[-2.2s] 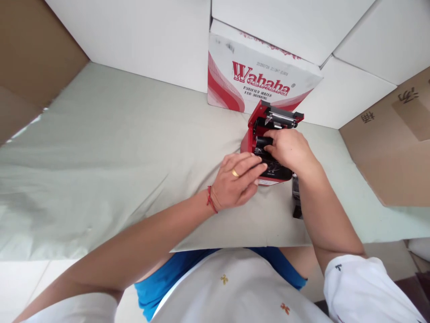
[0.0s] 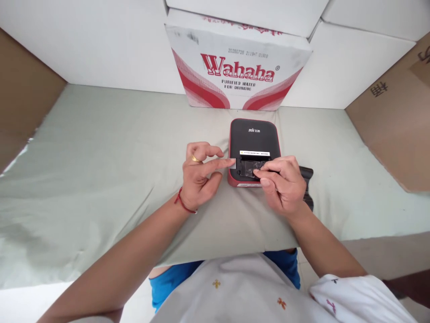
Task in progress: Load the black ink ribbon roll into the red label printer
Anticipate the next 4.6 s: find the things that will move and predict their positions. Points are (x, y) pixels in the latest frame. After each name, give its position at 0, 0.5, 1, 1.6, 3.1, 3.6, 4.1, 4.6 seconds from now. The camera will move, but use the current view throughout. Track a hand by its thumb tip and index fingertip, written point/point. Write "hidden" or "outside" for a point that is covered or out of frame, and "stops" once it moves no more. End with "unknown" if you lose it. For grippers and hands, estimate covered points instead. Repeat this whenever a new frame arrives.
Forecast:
red label printer with hinged lid: (255, 153) (253, 149) (250, 147) stops
black ribbon roll with wide core: (249, 154) (249, 154) (250, 147) (308, 146) (270, 198) stops
black ribbon roll with narrow core: (306, 176) (306, 176) (306, 176) (306, 176) (305, 142) (254, 142) (249, 139) (248, 148)
left hand: (218, 164)/(236, 163) (224, 157)/(232, 168) (220, 161)/(224, 153) (220, 162)/(225, 157) (217, 154)/(219, 146) (231, 179)/(233, 155) (244, 188)/(256, 180) (244, 187)/(257, 180)
right hand: (264, 178)/(249, 177) (261, 175)/(249, 180) (257, 148)/(253, 149) (304, 155)/(304, 150) (302, 153)/(298, 133) (260, 143)/(249, 136) (250, 142)/(242, 136) (260, 110)/(254, 100)

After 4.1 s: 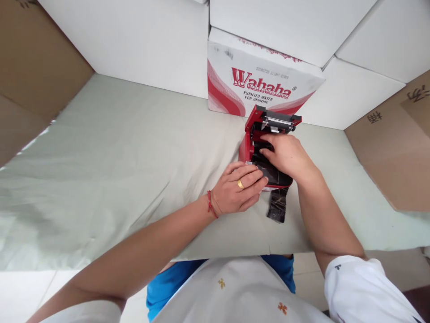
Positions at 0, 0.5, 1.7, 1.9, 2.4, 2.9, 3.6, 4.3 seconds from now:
red label printer with hinged lid: (263, 151) (267, 152) (272, 160) (271, 159) (267, 154) stops
black ribbon roll with wide core: (277, 203) (277, 203) (277, 203) (277, 203) (277, 203) (277, 203) (277, 203) (283, 158)
black ribbon roll with narrow core: (263, 146) (262, 154) (262, 154) (262, 154) (262, 154) (264, 150) (303, 182) (304, 188)
left hand: (257, 191)/(272, 184) (257, 190)/(272, 184) (245, 165)/(241, 137) (246, 166)/(239, 132) (249, 165)/(245, 139) (250, 164)/(246, 140) (247, 163)/(244, 141) (256, 188)/(256, 154)
right hand: (264, 149)/(256, 143) (283, 123)/(275, 114) (272, 189)/(262, 182) (270, 189)/(262, 183) (274, 152)/(268, 151) (267, 155)/(264, 148) (296, 179)/(291, 173) (285, 165)/(278, 153)

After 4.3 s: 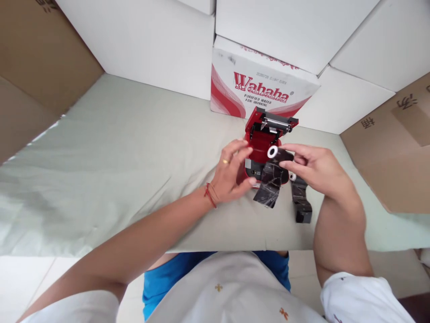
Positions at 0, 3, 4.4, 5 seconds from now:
red label printer with hinged lid: (265, 148) (261, 159) (264, 152) (264, 152)
black ribbon roll with wide core: (279, 156) (279, 207) stops
black ribbon roll with narrow core: (298, 185) (298, 185) (299, 178) (302, 166)
left hand: (253, 183)/(253, 151) (246, 163)/(238, 129) (246, 162)/(246, 136) (247, 162)/(246, 137)
right hand: (281, 163)/(275, 151) (275, 172)/(263, 184) (299, 176)/(294, 171) (302, 170)/(294, 162)

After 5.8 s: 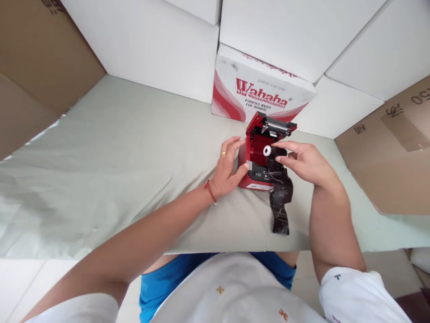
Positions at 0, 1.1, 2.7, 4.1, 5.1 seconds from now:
black ribbon roll with wide core: (279, 214) (279, 214) (279, 214) (279, 214) (280, 196)
black ribbon roll with narrow core: (275, 153) (268, 169) (268, 169) (261, 155) (292, 168)
left hand: (249, 166)/(246, 142) (255, 190)/(275, 182) (247, 164)/(241, 137) (248, 165)/(245, 144) (246, 164)/(244, 145)
right hand: (277, 157)/(269, 147) (279, 149)/(271, 153) (272, 173)/(264, 180) (268, 158)/(261, 154) (281, 193)/(275, 187)

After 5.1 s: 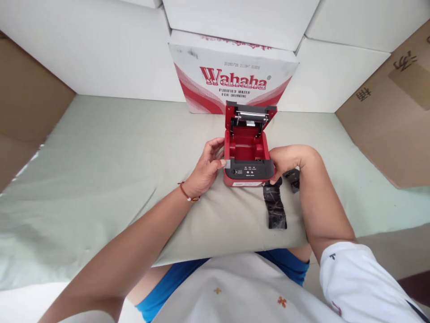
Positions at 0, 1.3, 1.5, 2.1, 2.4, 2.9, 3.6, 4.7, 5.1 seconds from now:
black ribbon roll with wide core: (273, 188) (242, 152) (227, 155) (233, 152) stops
left hand: (227, 162)/(224, 141) (230, 161)/(227, 140) (231, 160)/(228, 140) (246, 191)/(258, 181) (245, 188)/(258, 178) (245, 188)/(258, 179) (226, 160)/(219, 138) (233, 163)/(227, 124) (234, 165)/(229, 125)
right hand: (274, 185)/(267, 180) (248, 143)/(240, 136) (251, 168)/(242, 164) (259, 186)/(246, 177) (275, 116)/(270, 91) (255, 157)/(246, 157) (255, 178)/(244, 176) (252, 173)/(245, 178) (255, 150)/(252, 157)

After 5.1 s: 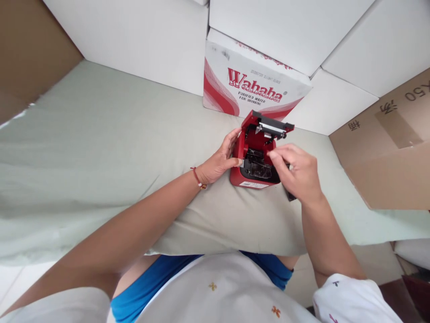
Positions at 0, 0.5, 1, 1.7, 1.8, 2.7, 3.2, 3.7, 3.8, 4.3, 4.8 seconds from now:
black ribbon roll with wide core: (256, 157) (255, 154) (279, 191) (272, 204) stops
black ribbon roll with narrow core: (290, 193) (290, 193) (290, 193) (282, 160) (283, 161) (260, 150) (255, 145) (259, 152) (259, 152) hidden hidden
left hand: (244, 164)/(242, 127) (243, 163)/(244, 130) (242, 163)/(243, 130) (242, 163)/(244, 131) (242, 163)/(244, 131) (243, 162)/(245, 132) (249, 181)/(261, 174) (252, 188)/(267, 184) (252, 188)/(267, 183) (251, 186)/(266, 180) (200, 200)/(212, 183)
right hand: (269, 154)/(263, 160) (260, 157)/(253, 153) (285, 187)/(283, 183) (274, 163)/(268, 156) (273, 164)/(267, 156) (262, 153)/(258, 146) (257, 148)/(252, 141) (272, 130)/(265, 121) (272, 139)/(261, 139) (274, 159)/(258, 164) (272, 160)/(262, 170)

